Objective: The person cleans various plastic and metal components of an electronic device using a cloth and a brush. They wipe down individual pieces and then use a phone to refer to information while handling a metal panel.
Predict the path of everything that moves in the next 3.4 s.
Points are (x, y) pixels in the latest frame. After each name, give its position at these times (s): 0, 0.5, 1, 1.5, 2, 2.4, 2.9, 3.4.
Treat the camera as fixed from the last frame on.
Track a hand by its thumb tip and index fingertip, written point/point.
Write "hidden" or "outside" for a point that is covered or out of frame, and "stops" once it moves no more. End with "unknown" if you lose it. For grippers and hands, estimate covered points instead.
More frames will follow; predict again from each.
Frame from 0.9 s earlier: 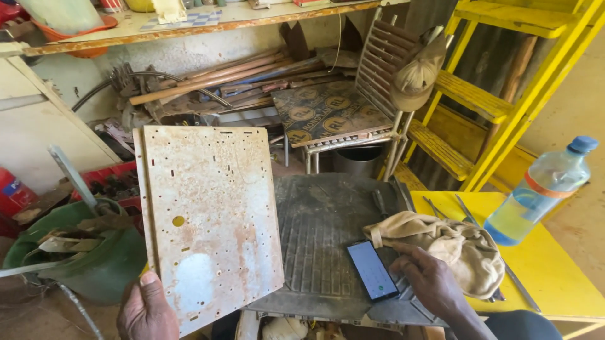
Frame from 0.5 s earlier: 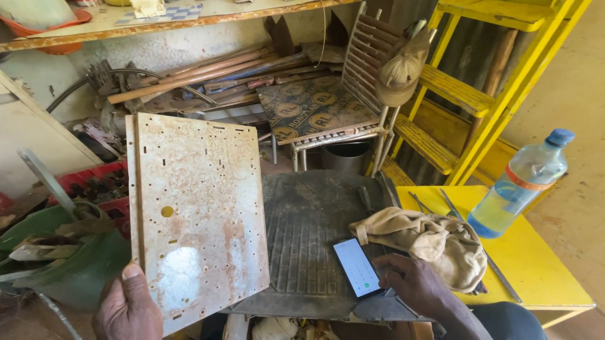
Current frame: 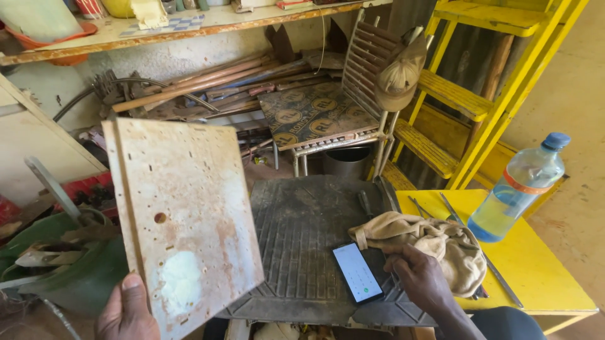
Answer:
rusty perforated metal panel: (185, 219) (209, 207) (218, 214) (224, 215) stops
left hand: (130, 270)/(155, 277) (170, 255)/(192, 261) (174, 266)/(188, 260) (176, 263)/(190, 259) (178, 261)/(195, 261) (180, 263)/(197, 259) (179, 266)/(199, 269) (178, 268)/(196, 264)
right hand: (395, 258)/(383, 252) (372, 255)/(362, 244) (368, 253)/(357, 242) (361, 263)/(346, 250) (340, 295)/(373, 247) (360, 282)/(380, 235) (368, 292)/(360, 245) (374, 280)/(359, 246)

